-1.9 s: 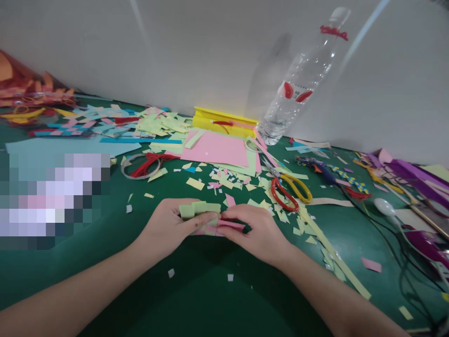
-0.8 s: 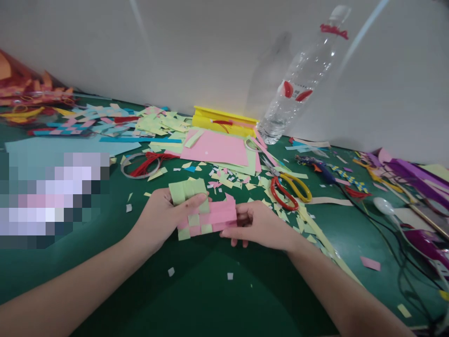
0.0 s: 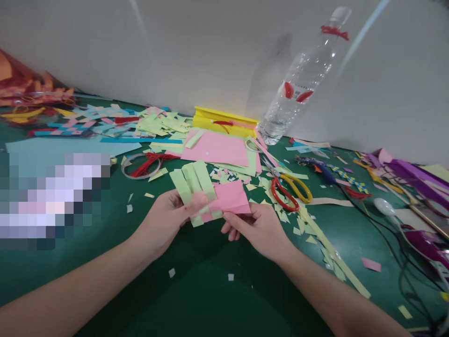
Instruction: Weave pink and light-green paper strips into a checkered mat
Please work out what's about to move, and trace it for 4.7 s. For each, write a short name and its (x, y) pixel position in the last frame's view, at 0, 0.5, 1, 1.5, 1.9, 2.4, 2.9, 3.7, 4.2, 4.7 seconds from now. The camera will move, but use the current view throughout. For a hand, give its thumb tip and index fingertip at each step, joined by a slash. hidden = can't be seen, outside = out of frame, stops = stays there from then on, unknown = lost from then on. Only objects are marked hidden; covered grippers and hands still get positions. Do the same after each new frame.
pink and green woven paper mat: (207, 198) (207, 198) (208, 199) (209, 199) (219, 195) (222, 192) (221, 193) (210, 202) stops
left hand: (209, 195)/(211, 187) (220, 215)/(215, 193) (221, 216)/(217, 203) (218, 215)/(216, 208) (221, 221)/(218, 201) (219, 218)/(221, 205) (220, 219)/(220, 214) (206, 195)/(204, 203) (202, 195)/(199, 204) (204, 195)/(200, 202)
right hand: (223, 216)/(222, 224) (224, 219)/(221, 229) (224, 220)/(227, 232) (228, 223)/(227, 212) (243, 202)/(240, 209) (243, 201)/(241, 209) (244, 201)/(242, 207) (227, 216)/(226, 210) (231, 209)/(228, 212) (231, 211)/(228, 216)

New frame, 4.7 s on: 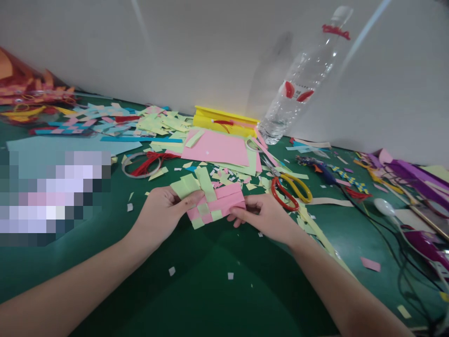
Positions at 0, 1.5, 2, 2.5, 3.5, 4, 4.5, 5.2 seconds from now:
pink and green woven paper mat: (209, 201) (214, 204) (213, 210) (216, 214) (214, 208) (222, 216) (225, 214) (227, 213)
left hand: (204, 194)/(200, 201) (209, 201)/(204, 212) (217, 209)/(210, 218) (215, 209)/(218, 215) (213, 206)/(216, 206) (219, 215)/(223, 219) (216, 210)/(215, 213) (219, 216)/(220, 221)
right hand: (231, 210)/(228, 215) (227, 239)/(222, 197) (225, 220)/(218, 222) (224, 225)/(219, 219) (230, 219)/(225, 218) (223, 221)/(220, 217) (229, 216)/(225, 215) (232, 212)/(228, 212)

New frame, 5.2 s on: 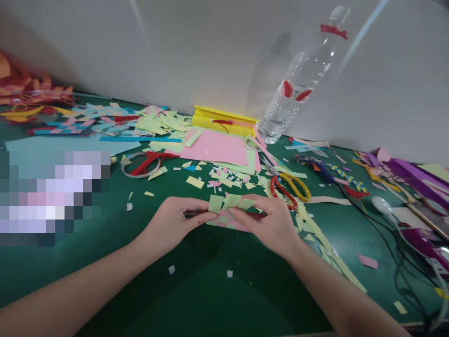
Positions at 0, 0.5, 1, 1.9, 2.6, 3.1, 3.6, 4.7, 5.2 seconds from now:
pink and green woven paper mat: (226, 212) (233, 227) (232, 215) (226, 199) (219, 201) (219, 230) stops
left hand: (218, 215)/(219, 219) (221, 222)/(226, 216) (220, 225)/(224, 220) (214, 209)/(214, 195) (213, 205)/(212, 210) (198, 185)/(201, 182) (210, 211)/(216, 204) (217, 244)/(220, 195) (217, 247)/(220, 199)
right hand: (231, 211)/(227, 211) (229, 213)/(230, 197) (232, 204)/(229, 202) (217, 180)/(220, 184) (212, 186)/(214, 191) (203, 200)/(209, 208) (214, 187)/(208, 179) (230, 218)/(226, 214) (229, 216)/(226, 214)

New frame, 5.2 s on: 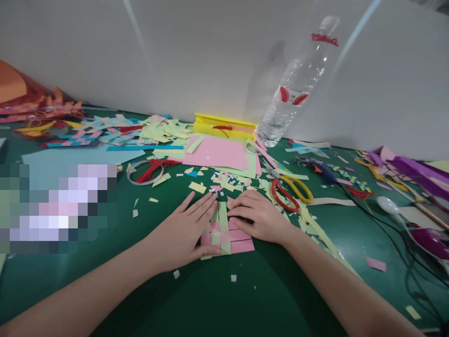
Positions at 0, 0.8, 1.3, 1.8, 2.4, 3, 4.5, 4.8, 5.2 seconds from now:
red tassel: (153, 168) (153, 168) (153, 168) (153, 168) (153, 168) (153, 168) (180, 148) (187, 153) (187, 153)
pink paper sheet: (218, 153) (218, 153) (218, 153) (218, 153) (227, 138) (235, 139) (221, 146) stops
left hand: (220, 251)/(222, 204) (223, 254)/(225, 206) (223, 199)/(221, 187) (212, 171)/(215, 171) (206, 162)/(206, 154) (215, 173)/(222, 173) (173, 132)/(177, 129) (171, 137)/(174, 131) (168, 165)/(169, 159)
right hand: (232, 220)/(228, 218) (233, 215)/(229, 214) (225, 175)/(223, 170) (223, 170)/(219, 161) (227, 166)/(230, 146) (230, 166)/(228, 144) (228, 170)/(224, 162) stops

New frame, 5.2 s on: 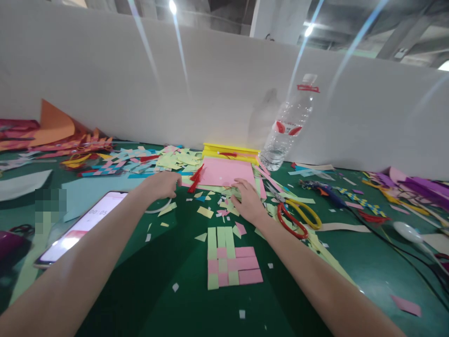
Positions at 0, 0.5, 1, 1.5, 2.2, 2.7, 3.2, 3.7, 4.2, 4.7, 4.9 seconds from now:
thin white tape roll: (159, 202) (203, 178) (226, 187) (233, 194) (230, 195) (233, 203) (223, 200) (216, 194) (222, 195) (216, 196) (217, 197)
left hand: (180, 190)/(180, 184) (202, 180)/(206, 177) (227, 198)/(225, 199) (226, 205)/(232, 202) (227, 206)/(231, 203) (232, 212)/(230, 215) (228, 212)/(230, 214) (224, 202)/(227, 200) (229, 209)/(232, 204) (226, 205)/(226, 204) (226, 207)/(226, 207)
right hand: (234, 196)/(229, 188) (233, 193)/(228, 185) (231, 193)/(227, 198) (229, 206)/(229, 206) (236, 199)/(236, 201) (242, 192)/(238, 202) (237, 196)/(231, 198) (236, 202)/(234, 199) (237, 205)/(239, 195) (233, 205)/(231, 200) (233, 205)/(233, 203)

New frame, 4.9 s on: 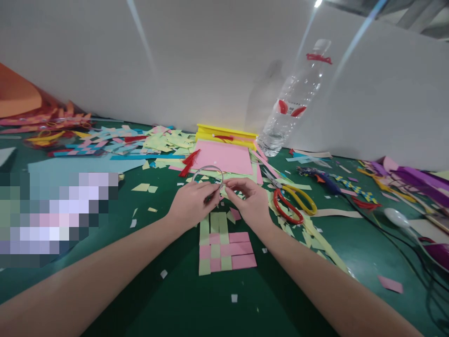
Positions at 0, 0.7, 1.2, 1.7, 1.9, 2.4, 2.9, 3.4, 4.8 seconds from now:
thin white tape roll: (208, 179) (208, 177) (210, 180) (212, 184) (213, 184) (214, 181) (196, 168) (191, 176) (191, 176)
left hand: (220, 191)/(220, 192) (218, 190)/(219, 192) (219, 192)/(217, 198) (218, 192)/(212, 201) (218, 190)/(213, 200) (213, 188)/(209, 198) (202, 176)/(203, 176) (209, 203)/(217, 200) (231, 260)/(229, 243)
right hand: (227, 189)/(227, 187) (226, 189)/(228, 180) (224, 194)/(223, 193) (221, 195)/(222, 199) (220, 194)/(222, 199) (220, 196)/(223, 197) (218, 197)/(217, 197) (227, 217)/(227, 220) (239, 252)/(227, 209)

